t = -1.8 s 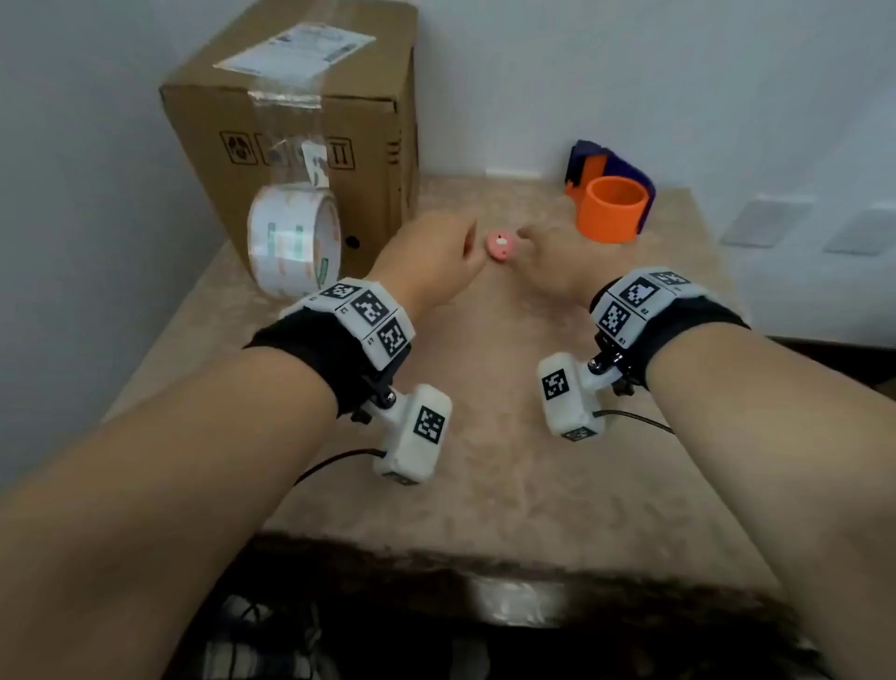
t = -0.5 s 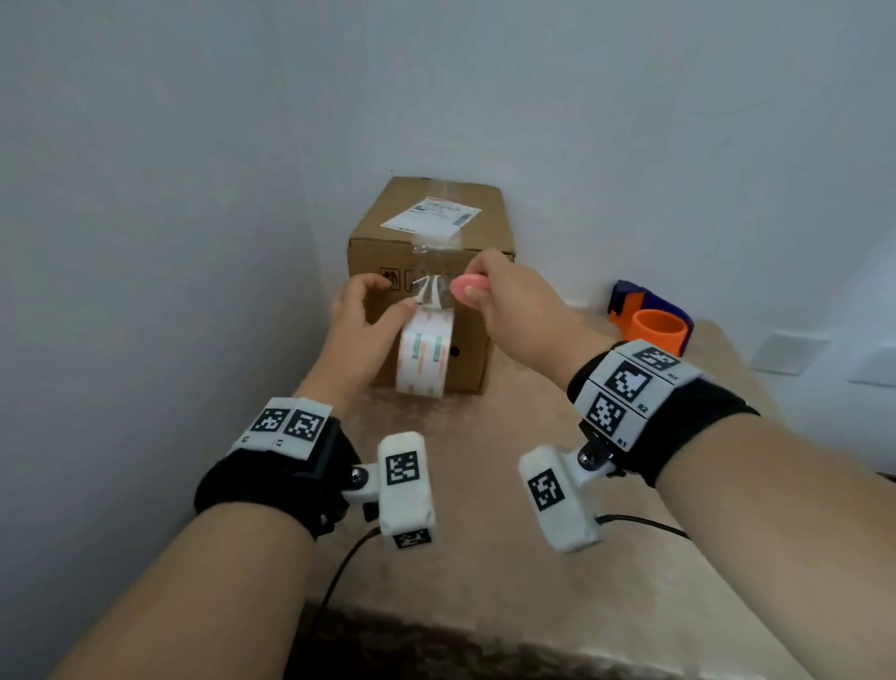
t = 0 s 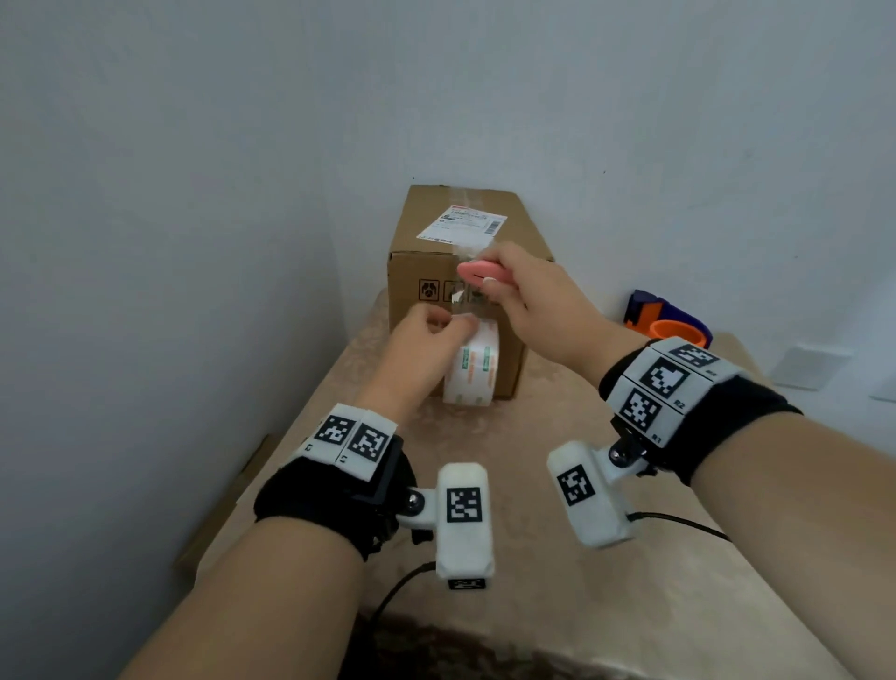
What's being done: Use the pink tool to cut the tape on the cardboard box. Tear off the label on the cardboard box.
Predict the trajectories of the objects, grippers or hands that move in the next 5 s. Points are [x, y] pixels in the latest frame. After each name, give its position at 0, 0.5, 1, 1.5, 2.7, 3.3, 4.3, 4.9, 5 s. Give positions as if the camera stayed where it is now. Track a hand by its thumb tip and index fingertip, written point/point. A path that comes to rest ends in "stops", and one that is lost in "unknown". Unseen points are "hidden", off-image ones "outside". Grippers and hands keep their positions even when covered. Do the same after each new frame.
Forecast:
pink mini cutter: [482, 272] [470, 277] [465, 287] [465, 290] [459, 321] [511, 321] [693, 432] hidden hidden
roll of transparent tape: [473, 362] [470, 366] [470, 364] [468, 364] [468, 380] [462, 391] [608, 422] [586, 421] [580, 415]
left hand: [473, 309]/[458, 311] [471, 311]/[461, 313] [473, 314]/[475, 327] [473, 316]/[475, 333] [461, 322]/[459, 331] [459, 336]/[465, 342] [642, 401]/[645, 398] [611, 405]/[606, 380] [578, 382]/[576, 360]
right hand: [484, 277]/[469, 265] [469, 278]/[463, 273] [467, 288]/[459, 283] [470, 290]/[460, 285] [471, 317]/[463, 311] [513, 317]/[514, 316] [696, 425]/[692, 418] [637, 372]/[629, 361] [608, 361]/[600, 350]

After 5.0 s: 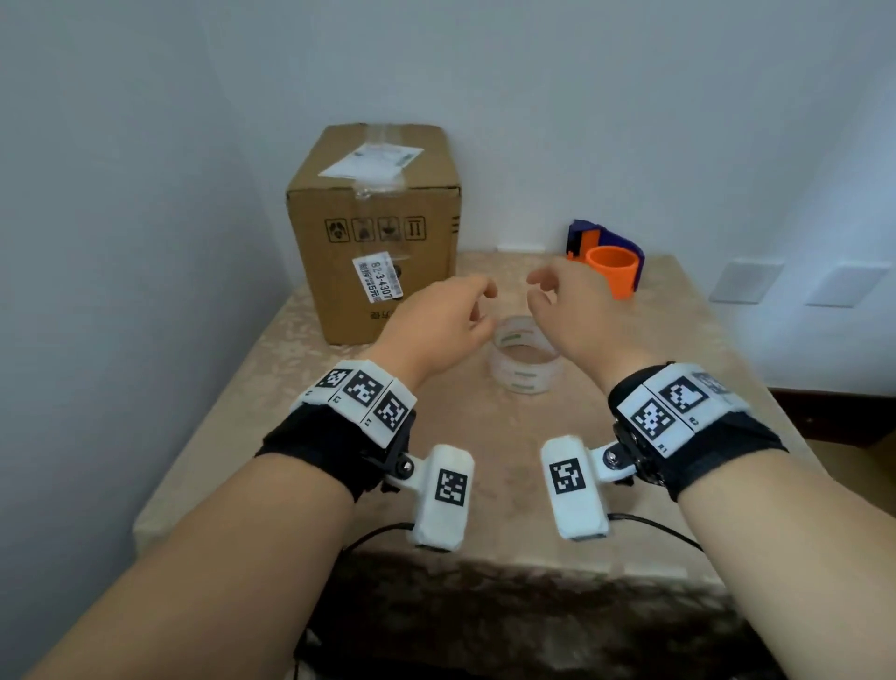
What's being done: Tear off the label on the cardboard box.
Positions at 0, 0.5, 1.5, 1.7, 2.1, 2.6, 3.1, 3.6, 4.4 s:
left hand: [499, 310]/[499, 291] [346, 246]/[337, 238] [374, 251]/[389, 267] [376, 253]/[390, 274] [363, 246]/[350, 253] [382, 211]/[374, 188] [394, 271]/[378, 180] [377, 197]/[365, 202] [387, 184]/[392, 183]
right hand: [532, 289]/[526, 279] [395, 219]/[385, 163] [377, 247]/[393, 187] [380, 242]/[392, 187] [377, 259]/[394, 184] [389, 242]/[387, 189] [400, 279]/[398, 186] [383, 215]/[386, 196] [507, 212]/[488, 195]

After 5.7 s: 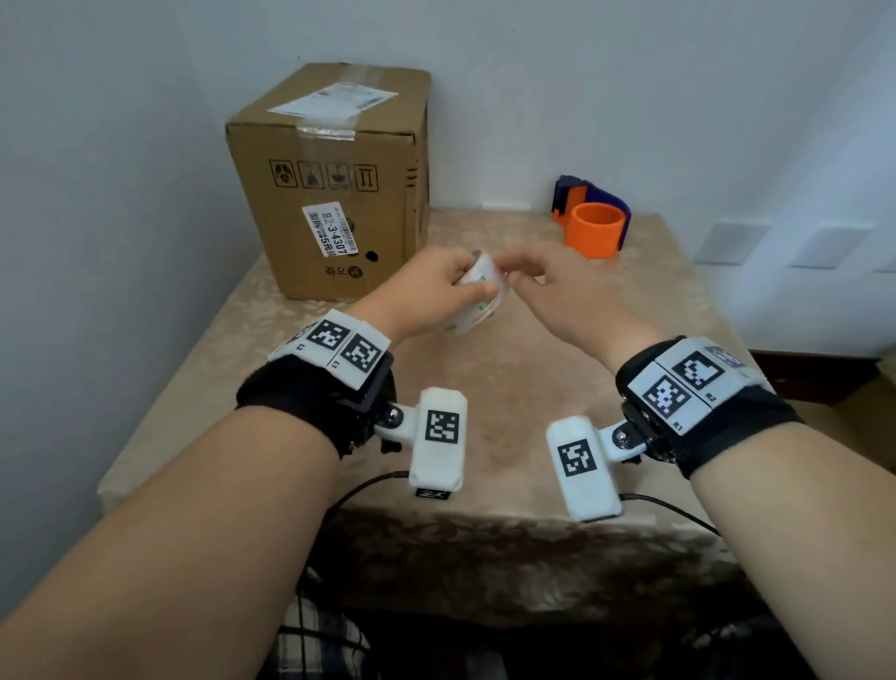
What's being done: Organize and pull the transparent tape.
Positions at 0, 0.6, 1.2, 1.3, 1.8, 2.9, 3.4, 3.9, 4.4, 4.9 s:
roll of transparent tape: [477, 293] [474, 317] [475, 316] [477, 316] [474, 313] [480, 315] [470, 299] [493, 282] [498, 324] [496, 325]
left hand: [495, 284]/[485, 288] [483, 300]/[485, 317] [488, 282]/[489, 303] [494, 283]/[493, 304] [489, 278]/[491, 298] [498, 283]/[485, 308] [476, 279]/[469, 293] [460, 251]/[476, 263] [472, 217]/[501, 270] [463, 218]/[464, 278]
right hand: [512, 274]/[488, 254] [482, 295]/[498, 267] [485, 289]/[502, 257] [487, 294]/[504, 262] [501, 275]/[496, 267] [508, 265]/[504, 273] [515, 250]/[506, 259] [487, 273]/[491, 243] [544, 201]/[500, 286] [535, 202]/[499, 278]

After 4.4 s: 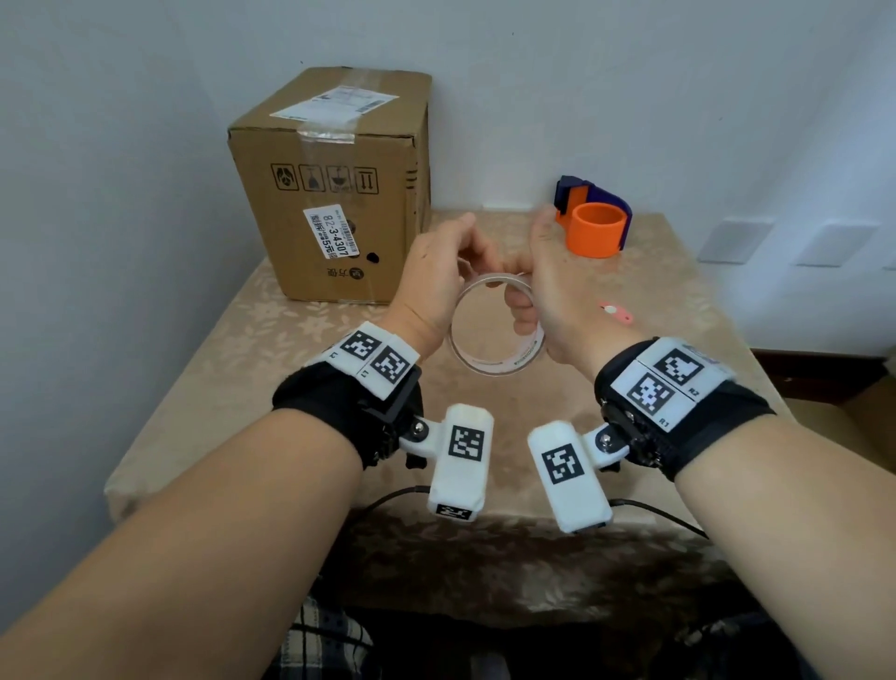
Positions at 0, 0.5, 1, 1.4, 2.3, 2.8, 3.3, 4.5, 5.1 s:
roll of transparent tape: [497, 324] [495, 324] [485, 322] [494, 322] [495, 322] [512, 302] [479, 298] stops
left hand: [471, 218]/[499, 270] [462, 219]/[463, 278] [452, 207]/[476, 269] [459, 201]/[489, 264] [484, 202]/[471, 269] [485, 284]/[504, 279] [484, 283]/[487, 287] [494, 287]/[489, 296] [493, 281]/[479, 292]
right hand: [542, 201]/[499, 286] [534, 203]/[498, 279] [529, 206]/[495, 277] [538, 205]/[493, 271] [532, 197]/[498, 274] [539, 213]/[525, 261] [518, 268]/[494, 261] [506, 272]/[503, 261] [501, 267]/[504, 227]

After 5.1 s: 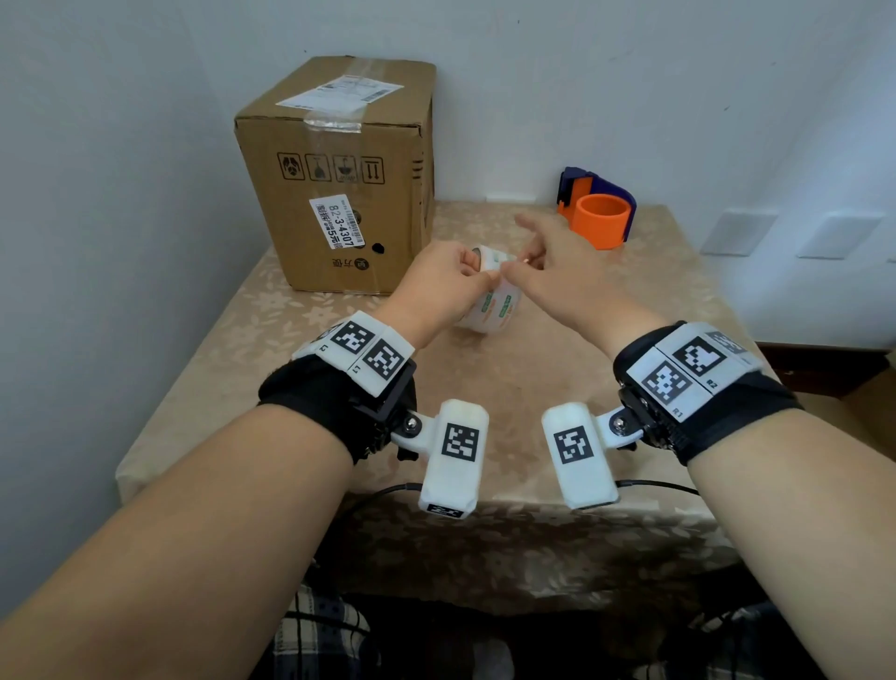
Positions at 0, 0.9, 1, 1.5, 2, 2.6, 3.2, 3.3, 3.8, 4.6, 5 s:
left hand: [498, 271]/[484, 282] [500, 302]/[495, 274] [500, 300]/[495, 271] [503, 306]/[500, 279] [507, 293]/[501, 269] [494, 265]/[484, 270] [502, 288]/[485, 299] [498, 279]/[489, 287] [483, 252]/[471, 265] [513, 258]/[498, 264] [485, 264]/[480, 267]
right hand: [506, 256]/[510, 217] [505, 258]/[500, 260] [505, 258]/[500, 252] [512, 246]/[506, 251] [517, 247]/[524, 261] [520, 234]/[525, 243] [541, 247]/[517, 240] [521, 269]/[517, 246] [524, 225]/[520, 246] [523, 238]/[518, 240] [512, 235]/[508, 244]

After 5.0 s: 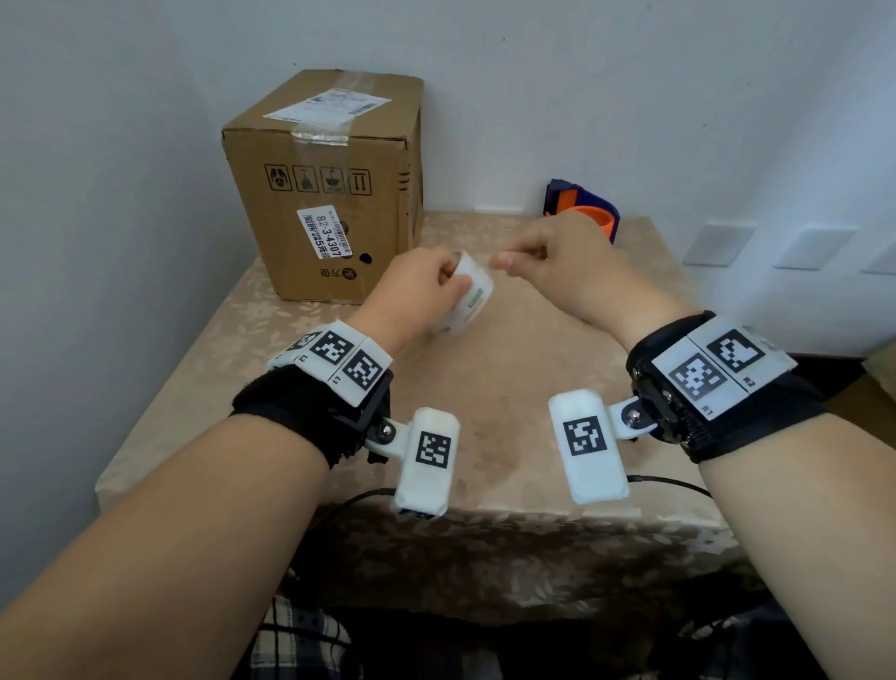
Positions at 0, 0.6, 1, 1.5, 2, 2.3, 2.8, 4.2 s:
pink mini cutter: hidden hidden hidden hidden hidden hidden [597, 303] [549, 245]
roll of transparent tape: [463, 293] [471, 278] [490, 269] [483, 281] [476, 290] [490, 252] [512, 225] [478, 226]
left hand: [471, 275]/[466, 278] [472, 267]/[465, 269] [490, 255]/[482, 258] [494, 263]/[480, 274] [487, 275]/[469, 284] [503, 251]/[481, 259] [523, 226]/[507, 232] [477, 240]/[470, 230]
right hand: [497, 248]/[494, 256] [518, 241]/[525, 181] [511, 230]/[502, 215] [495, 250]/[496, 253] [494, 264]/[495, 244] [511, 251]/[515, 265] [528, 237]/[522, 240] [545, 256]/[553, 264]

